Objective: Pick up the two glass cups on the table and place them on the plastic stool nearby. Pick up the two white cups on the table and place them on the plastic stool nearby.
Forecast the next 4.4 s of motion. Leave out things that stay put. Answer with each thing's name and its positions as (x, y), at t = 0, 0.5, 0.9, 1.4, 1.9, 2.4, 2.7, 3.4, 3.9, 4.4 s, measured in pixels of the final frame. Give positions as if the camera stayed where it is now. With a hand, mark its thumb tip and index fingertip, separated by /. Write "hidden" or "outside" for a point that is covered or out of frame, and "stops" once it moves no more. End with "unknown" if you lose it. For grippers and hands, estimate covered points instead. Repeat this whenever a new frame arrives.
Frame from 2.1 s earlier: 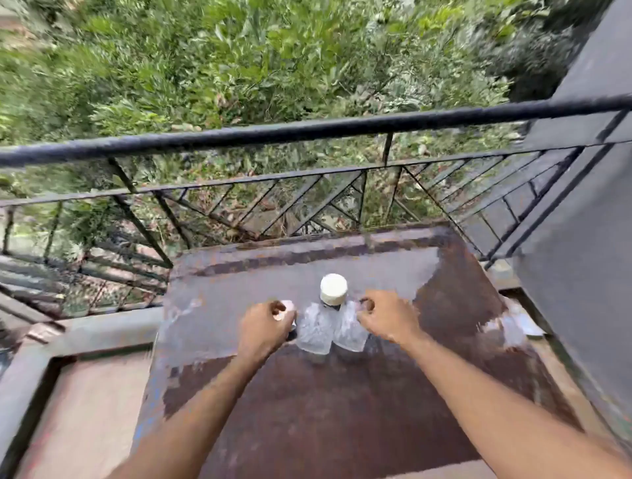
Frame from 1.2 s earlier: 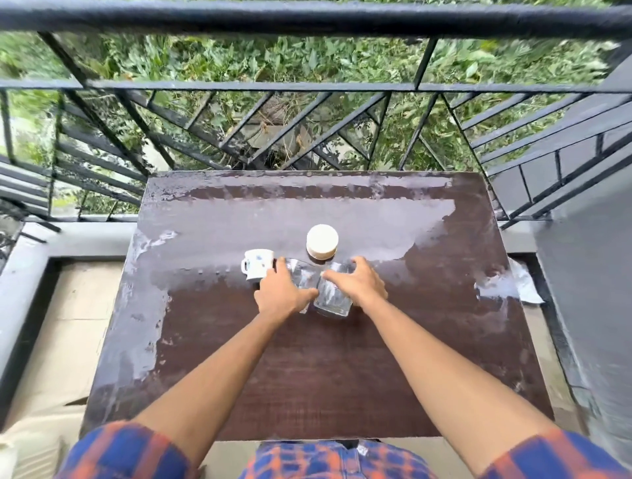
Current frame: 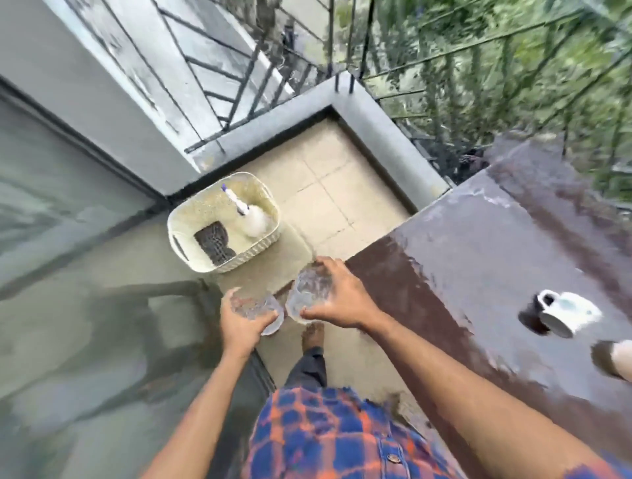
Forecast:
clear glass cup: (260, 311) (226, 298) (226, 291) stops
clear glass cup: (309, 292) (257, 275) (250, 278) (247, 274) stops
white mug with blue pattern: (569, 313) (569, 313) (569, 313) (569, 313) (569, 313) (569, 313) (563, 298) (431, 261) (255, 295) (243, 275)
cream white cup: (620, 359) (620, 359) (620, 359) (620, 359) (620, 359) (620, 359) (624, 341) (529, 285) (323, 260) (293, 260)
left hand: (279, 320)/(245, 293) (246, 302)/(212, 293) (247, 295)/(209, 287) (243, 301)/(205, 291) (296, 253)/(293, 252) (547, 296)/(522, 270) (583, 320)/(547, 272) (445, 277)/(425, 243) (274, 300)/(245, 282) (258, 274)/(231, 263)
right hand: (302, 312)/(313, 262) (259, 294)/(255, 264) (256, 295)/(247, 266) (261, 288)/(241, 262) (347, 273)/(343, 266) (605, 351)/(623, 349) (627, 348)/outside (560, 287)/(556, 274) (317, 257)/(329, 245) (280, 269)/(290, 245)

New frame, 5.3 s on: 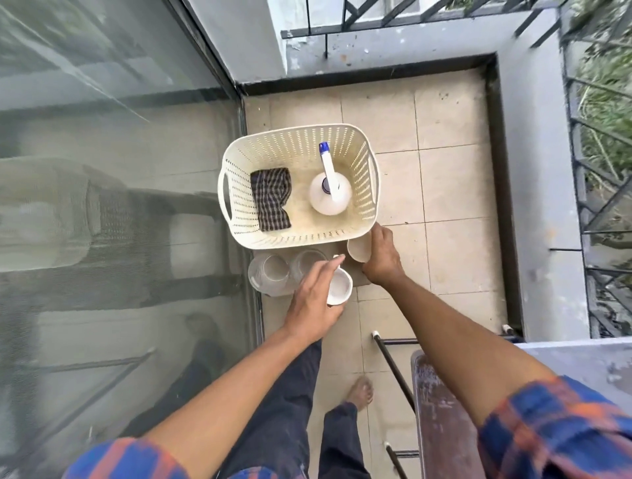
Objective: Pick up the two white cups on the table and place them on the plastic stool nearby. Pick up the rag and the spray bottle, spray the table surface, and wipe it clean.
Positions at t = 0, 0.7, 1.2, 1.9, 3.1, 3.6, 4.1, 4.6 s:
white mug with blue pattern: (337, 285) (350, 279) (352, 269) (352, 267) (346, 265) stops
dark checkered rag: (271, 198) (271, 198) (271, 198) (271, 198) (273, 186) (285, 190) (292, 195) (318, 183)
white spray bottle with blue nozzle: (330, 188) (330, 188) (330, 188) (330, 188) (329, 187) (329, 188) (324, 178) (442, 219)
left hand: (341, 304)/(342, 258) (340, 297)/(350, 266) (346, 290)/(347, 253) (342, 287)/(347, 247) (289, 200)/(261, 177) (299, 188)/(253, 176) (291, 178)/(276, 175) (328, 158)/(318, 145)
right hand: (368, 265)/(370, 222) (373, 255)/(377, 238) (388, 247)/(381, 233) (371, 248)/(373, 240) (343, 212)/(334, 159) (319, 193)/(335, 160) (301, 173)/(316, 147) (498, 154)/(523, 146)

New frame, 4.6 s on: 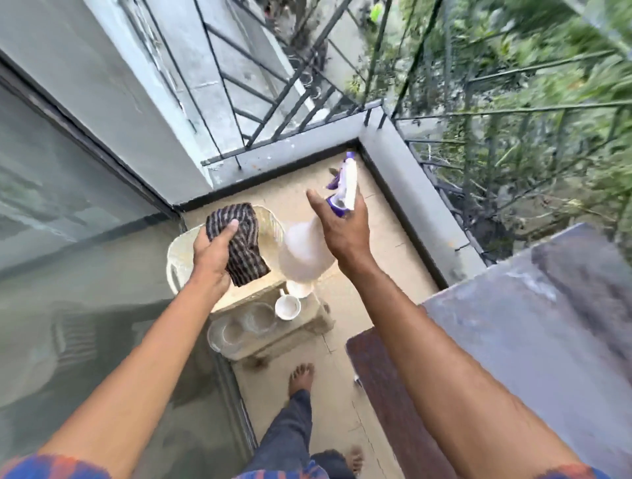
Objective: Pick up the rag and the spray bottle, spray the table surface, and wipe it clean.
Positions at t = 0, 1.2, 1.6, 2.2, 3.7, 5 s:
dark checkered rag: (238, 242) (549, 311) (551, 279) outside (566, 248) outside
white spray bottle with blue nozzle: (314, 237) (589, 464) (586, 414) outside outside outside
left hand: (238, 224)/(230, 219) (551, 331)/(541, 298) (543, 301)/(554, 286) outside (565, 258)/(564, 242) (620, 458)/outside
right hand: (309, 192)/(323, 185) outside (631, 345)/(629, 352) outside outside outside

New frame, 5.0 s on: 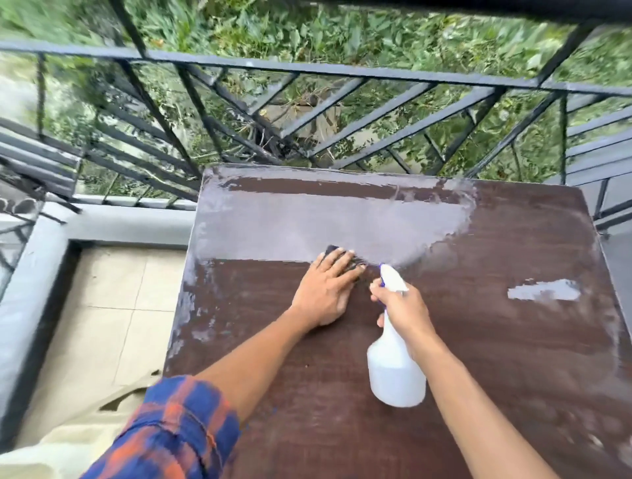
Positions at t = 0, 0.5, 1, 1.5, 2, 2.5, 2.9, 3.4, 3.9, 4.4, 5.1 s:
dark checkered rag: (343, 260) (193, 288) (245, 300) (405, 335) (326, 361) (171, 385) (168, 432) (316, 422) (401, 443) (235, 438) (261, 436)
white spray bottle with blue nozzle: (394, 351) (323, 378) (374, 410) (466, 441) outside outside outside outside outside outside outside
left hand: (350, 284)/(361, 268) (209, 298)/(208, 279) (264, 314)/(256, 293) (421, 371)/(426, 338) (327, 386)/(336, 359) (185, 402)/(186, 374) (192, 445)/(184, 416) (336, 452)/(334, 415) outside/(417, 458) (240, 461)/(247, 428) (282, 466)/(279, 428)
right hand: (373, 288)/(373, 289) (289, 321)/(289, 315) (344, 343)/(342, 342) (439, 361)/(436, 364) (370, 399)/(371, 408) (279, 430)/(283, 435) (279, 449)/(281, 448) (371, 455)/(371, 460) outside/(433, 476) outside (293, 451)/(295, 459)

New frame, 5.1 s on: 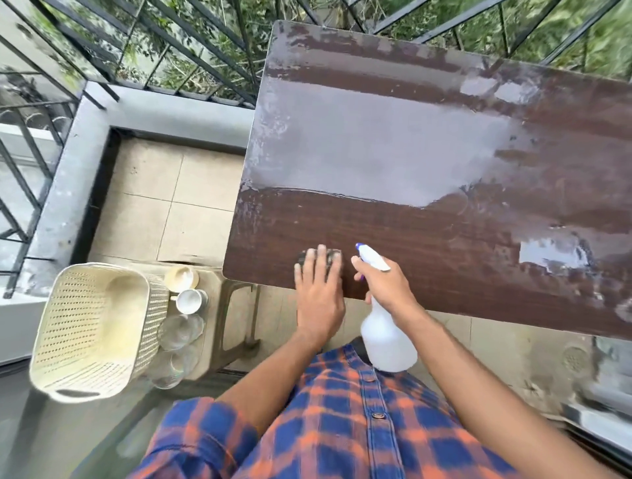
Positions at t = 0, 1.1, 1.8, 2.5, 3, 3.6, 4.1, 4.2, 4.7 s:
dark checkered rag: (319, 260) (350, 257) (269, 260) (402, 262) (512, 273) outside outside outside (476, 220)
white spray bottle with blue nozzle: (384, 323) (392, 310) (392, 290) (497, 344) (617, 372) outside outside outside (625, 352)
left hand: (335, 282)/(334, 255) (350, 291)/(368, 268) (283, 271)/(273, 249) (414, 282)/(413, 258) (528, 291)/(521, 267) outside outside outside (480, 234)/(483, 215)
right hand: (355, 257)/(355, 264) (373, 240)/(371, 251) (373, 221)/(372, 224) (483, 275)/(476, 276) (594, 301)/(588, 302) outside outside outside (605, 288)/(596, 291)

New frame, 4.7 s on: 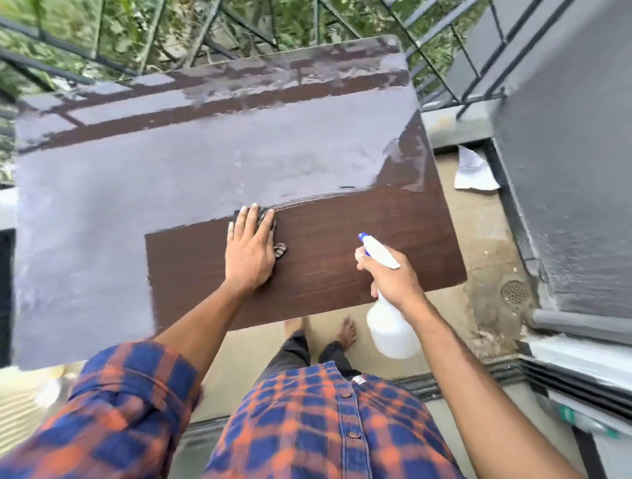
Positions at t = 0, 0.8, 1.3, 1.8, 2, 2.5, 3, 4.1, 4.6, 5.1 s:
dark checkered rag: (259, 223) (279, 233) (218, 279) (272, 266) (264, 267) (195, 253) (209, 247) (313, 251) (325, 251) (145, 232)
white spray bottle with blue nozzle: (391, 311) (351, 304) (301, 291) (307, 297) (302, 304) (300, 308) (313, 316) (390, 316) (391, 314) (310, 302)
left hand: (267, 236)/(267, 215) (281, 252)/(287, 228) (235, 289)/(225, 267) (271, 289)/(269, 257) (262, 293)/(251, 263) (181, 258)/(173, 246) (218, 264)/(197, 244) (307, 266)/(306, 245) (317, 270)/(317, 247) (153, 245)/(136, 234)
right hand: (360, 255)/(358, 259) (321, 247)/(319, 252) (267, 240)/(270, 247) (273, 241)/(275, 249) (270, 248)/(271, 256) (269, 248)/(271, 254) (286, 255)/(285, 262) (373, 251)/(369, 251) (375, 248)/(372, 242) (280, 248)/(280, 254)

